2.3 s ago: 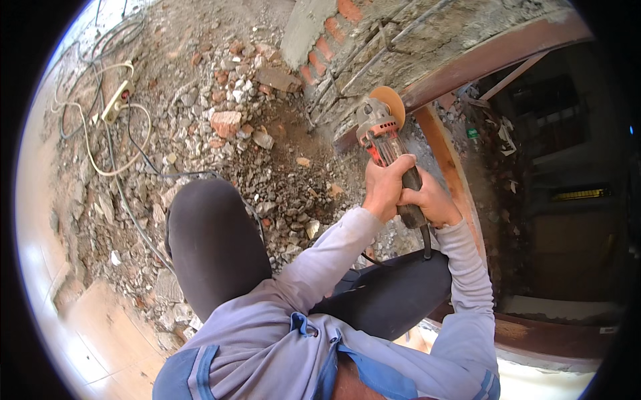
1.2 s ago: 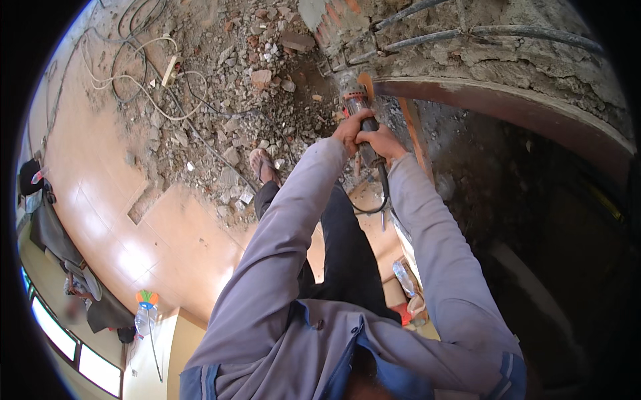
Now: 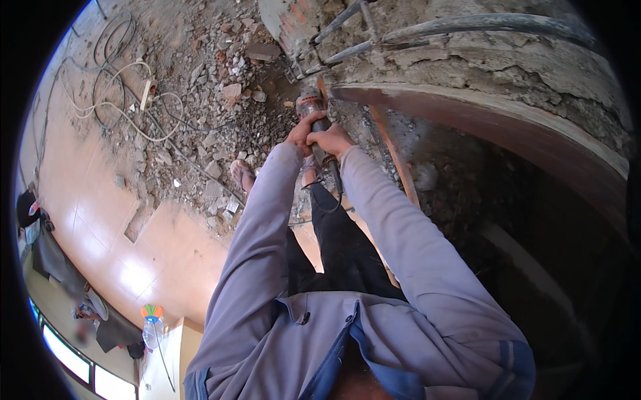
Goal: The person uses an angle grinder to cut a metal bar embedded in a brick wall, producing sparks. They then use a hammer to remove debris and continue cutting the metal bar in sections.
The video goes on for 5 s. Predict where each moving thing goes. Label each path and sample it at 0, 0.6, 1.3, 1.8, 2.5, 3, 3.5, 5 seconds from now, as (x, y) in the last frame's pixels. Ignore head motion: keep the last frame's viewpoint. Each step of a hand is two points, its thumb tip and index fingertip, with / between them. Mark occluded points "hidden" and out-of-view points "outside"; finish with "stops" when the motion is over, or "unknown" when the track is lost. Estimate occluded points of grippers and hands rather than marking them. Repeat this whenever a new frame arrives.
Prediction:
angle grinder: (317, 118) (324, 116) (329, 115) (330, 115) (338, 115) stops
left hand: (324, 111)/(330, 118) (332, 105)/(336, 111) (336, 99)/(344, 107) (338, 99)/(345, 107) (341, 99)/(349, 102) (344, 97)/(351, 102) stops
right hand: (308, 141)/(316, 137) (317, 132)/(323, 130) (322, 127)/(329, 128) (322, 125)/(328, 127) (329, 122)/(332, 125) stops

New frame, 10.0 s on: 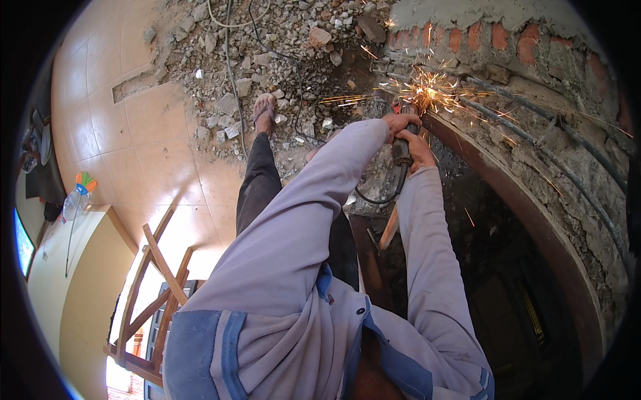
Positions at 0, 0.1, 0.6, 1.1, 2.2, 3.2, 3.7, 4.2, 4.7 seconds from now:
angle grinder: (405, 128) (404, 128) (404, 128) (404, 128) (313, 132) (282, 95) (302, 68) (293, 73) (283, 85)
wooden-handled hammer: hidden hidden hidden hidden hidden (354, 180) (354, 180) (358, 184) (395, 140)
left hand: (420, 120)/(417, 129) (420, 121)/(417, 130) (421, 123)/(417, 128) (420, 121)/(417, 129) (293, 112)/(318, 122) (279, 76)/(292, 78) (301, 52)/(317, 49) (290, 55)/(306, 56) (281, 67)/(296, 68)
right hand: (397, 133)/(394, 136) (397, 132)/(395, 135) (397, 133)/(394, 135) (398, 132)/(395, 134) (298, 161)/(308, 146) (347, 197)/(347, 196) (330, 181)/(331, 186) (346, 183)/(342, 183) (378, 132)/(380, 132)

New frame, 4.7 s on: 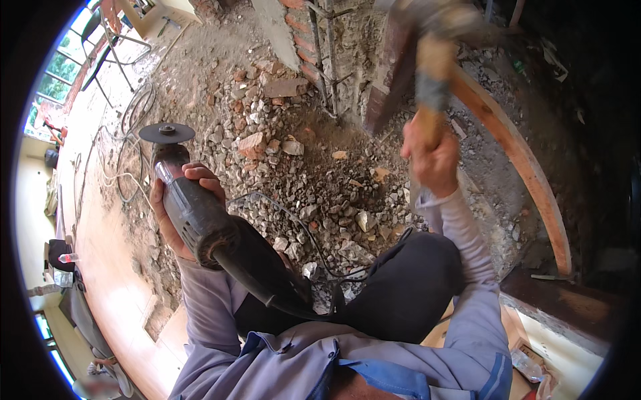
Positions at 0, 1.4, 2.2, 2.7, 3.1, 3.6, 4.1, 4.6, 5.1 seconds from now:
angle grinder: (192, 208) (181, 215) (173, 221) (209, 188) (201, 188) (192, 190) (195, 196) (200, 196) (194, 193)
wooden-handled hammer: (433, 90) (355, 118) (339, 143) (335, 120) (329, 94) (331, 120) (414, 95) (426, 115) (342, 143)
left hand: (156, 180)/(181, 166) (145, 192)/(169, 178) (141, 201)/(165, 186) (182, 166)/(209, 156) (177, 171)/(203, 159) (167, 173)/(194, 161) (164, 177)/(193, 165) (168, 172)/(196, 159) (164, 171)/(191, 160)
right hand: (407, 129)/(410, 127) (381, 156)/(374, 152) (365, 169)/(369, 166) unknown

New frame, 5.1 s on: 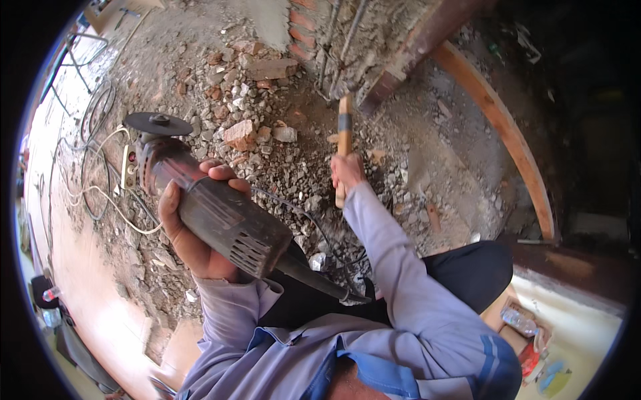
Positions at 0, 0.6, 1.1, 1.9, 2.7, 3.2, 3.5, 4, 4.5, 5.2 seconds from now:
angle grinder: (212, 208) (202, 201) (191, 200) (206, 155) (237, 182) (259, 172) (250, 172) (232, 204) (218, 222) (211, 232)
wooden-handled hammer: (345, 128) (362, 121) (540, 93) (420, 108) (351, 117) (571, 101) (493, 76) hidden (560, 85) hidden
left hand: (164, 185)/(200, 164) (161, 179)/(190, 161) (153, 180)/(181, 164) (183, 132)/(210, 126) (203, 161)/(237, 148) (229, 144)/(259, 136) (217, 154)/(249, 143) (194, 185)/(225, 167) (176, 206)/(210, 181) (168, 222)/(196, 191)
right hand: (334, 160)/(334, 168) (353, 128)/(353, 130) (417, 75)/(423, 68) (360, 109)/(362, 107) (348, 135)/(338, 150) (545, 144)/(484, 76) (518, 108)/(457, 62) unknown

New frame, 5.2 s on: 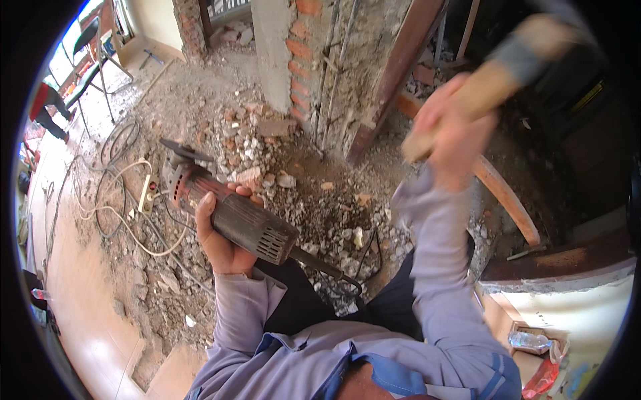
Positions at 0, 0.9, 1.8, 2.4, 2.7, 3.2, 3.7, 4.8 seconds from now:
angle grinder: (233, 213) (225, 217) (225, 212) (227, 215) (219, 220) (227, 214) (228, 217) (211, 232)
wooden-handled hammer: (511, 65) (536, 5) (410, 89) (389, 115) (380, 127) (531, 69) (505, 40) (336, 153)
left hand: (206, 197)/(228, 185) (198, 200)/(222, 189) (200, 196)/(223, 186) (196, 200)/(222, 188) (197, 206)/(219, 191) (200, 199)/(224, 186) (203, 202)/(226, 188) (178, 213)/(199, 198)
right hand: (439, 101)/(442, 107) (500, 13)/(500, 21) (378, 106)/(377, 112) (498, 9)/(490, 11) (359, 159)/(361, 161) (418, 67)/(417, 71) (493, 34)/(489, 48) (339, 140)/(342, 150)

